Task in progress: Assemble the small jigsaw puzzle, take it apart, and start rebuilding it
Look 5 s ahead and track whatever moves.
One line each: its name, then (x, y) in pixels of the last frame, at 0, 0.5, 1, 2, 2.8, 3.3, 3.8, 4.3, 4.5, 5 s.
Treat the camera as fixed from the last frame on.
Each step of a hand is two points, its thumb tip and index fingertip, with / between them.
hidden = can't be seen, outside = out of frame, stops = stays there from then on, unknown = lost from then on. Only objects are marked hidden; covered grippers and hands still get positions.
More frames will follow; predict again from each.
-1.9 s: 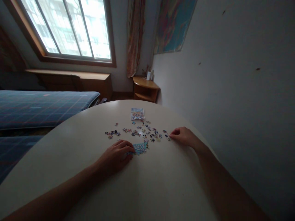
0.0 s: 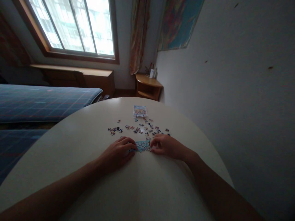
partly assembled blue jigsaw section: (140, 145) (140, 145) (140, 145) (140, 145) (140, 145) (140, 145) (140, 145) (140, 145) (142, 149) (143, 150)
small pale jigsaw piece: (150, 150) (149, 150) (149, 149) (149, 150) (149, 151) (151, 152) (151, 152) (151, 152) (153, 153) (154, 155)
right hand: (151, 151)/(151, 148) (152, 152)/(149, 149) (150, 150)/(148, 150) (150, 153)/(150, 153) (149, 153)/(151, 152) (159, 134)/(156, 132) (171, 127)/(170, 127) (162, 140)/(161, 138) (162, 143)/(162, 143) (162, 146)/(161, 143)

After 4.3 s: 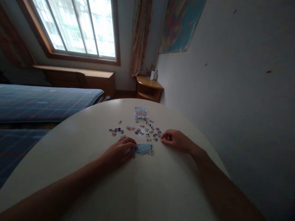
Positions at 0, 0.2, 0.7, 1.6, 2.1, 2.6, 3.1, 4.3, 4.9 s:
small yellow-green jigsaw piece: (162, 140) (162, 144) (161, 145) (140, 154) (140, 156) stops
left hand: (133, 150)/(137, 150) (134, 153)/(139, 150) (135, 156)/(141, 149) (135, 158)/(141, 150) (136, 157)/(141, 150) (136, 157)/(141, 150) (136, 160)/(142, 154) (133, 150)/(136, 150) (125, 142)/(128, 142)
right hand: (162, 141)/(162, 140) (163, 145)/(162, 144) (162, 147)/(161, 144) (142, 157)/(139, 156) (143, 159)/(141, 159) (143, 160)/(142, 159) (148, 155)/(148, 155) (163, 135)/(161, 135) (172, 131)/(170, 129)

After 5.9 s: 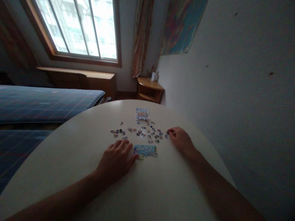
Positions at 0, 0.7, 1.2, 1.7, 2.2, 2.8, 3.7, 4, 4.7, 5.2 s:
small reddish jigsaw piece: (148, 123) (148, 123) (148, 123) (148, 123) (146, 122) (144, 122) (143, 140) (146, 149) (145, 157) (146, 156)
left hand: (135, 154)/(132, 149) (138, 154)/(134, 145) (137, 154)/(135, 146) (137, 154)/(135, 145) (136, 155)/(135, 146) (136, 154)/(135, 146) (136, 153)/(139, 145) (139, 155)/(142, 150) (138, 158)/(143, 156) (139, 158)/(143, 156)
right hand: (171, 133)/(168, 133) (171, 132)/(168, 131) (165, 131)/(163, 130) (157, 129)/(156, 128) (147, 123)/(148, 123) (145, 124)/(145, 123) (145, 143)/(143, 140) (146, 147)/(147, 146) (146, 158)/(146, 157) (146, 157)/(147, 155)

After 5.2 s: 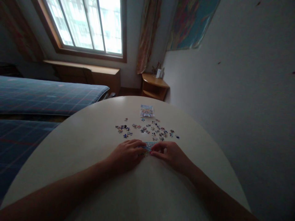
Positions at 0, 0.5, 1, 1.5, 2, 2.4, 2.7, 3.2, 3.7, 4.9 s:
right hand: (151, 154)/(151, 152) (152, 156)/(151, 153) (151, 156)/(151, 156) (153, 158)/(152, 158) (154, 158)/(151, 158) (153, 162)/(151, 161) (169, 133)/(169, 134) (175, 133)/(173, 132) (173, 133)/(171, 132) (168, 134)/(168, 130)

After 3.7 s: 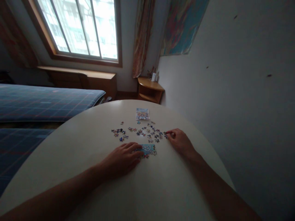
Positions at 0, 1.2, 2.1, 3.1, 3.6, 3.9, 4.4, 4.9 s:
partly assembled blue jigsaw section: (145, 150) (144, 151) (146, 154) (145, 158) stops
small pale jigsaw piece: (155, 153) (155, 153) (156, 157) (157, 161) stops
small reddish jigsaw piece: (147, 157) (147, 157) (147, 160) (147, 165) stops
small bunch of loose jigsaw pieces: (120, 133) (120, 133) (120, 133) (120, 133) (124, 133) (128, 132) stops
left hand: (138, 159)/(144, 155) (138, 159)/(144, 155) (140, 160)/(143, 158) (128, 147)/(130, 144) (123, 140)/(120, 131) (125, 141)/(127, 131) (120, 129)/(120, 122) (122, 124)/(124, 125)
right hand: (168, 134)/(166, 134) (163, 135)/(163, 132) (163, 135)/(164, 132) (165, 137)/(161, 136) (169, 137)/(166, 135) (164, 137)/(161, 136) (161, 136)/(159, 132) (161, 136)/(158, 133)

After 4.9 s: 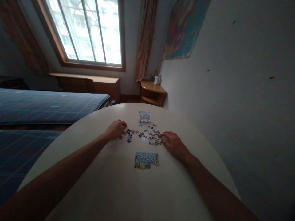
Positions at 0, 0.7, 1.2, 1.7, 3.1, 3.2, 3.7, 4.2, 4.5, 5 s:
left hand: (124, 126)/(126, 127) (130, 136)/(133, 133) (132, 138)/(134, 133) (124, 130)/(127, 129) (127, 133)/(127, 129) stops
right hand: (162, 139)/(160, 136) (157, 141)/(155, 134) (156, 144)/(153, 137) (162, 138)/(161, 134) (166, 139)/(163, 135) (166, 139)/(163, 135) (166, 139)/(163, 135) (165, 139)/(163, 134) (165, 139)/(163, 134) (159, 143)/(155, 138)

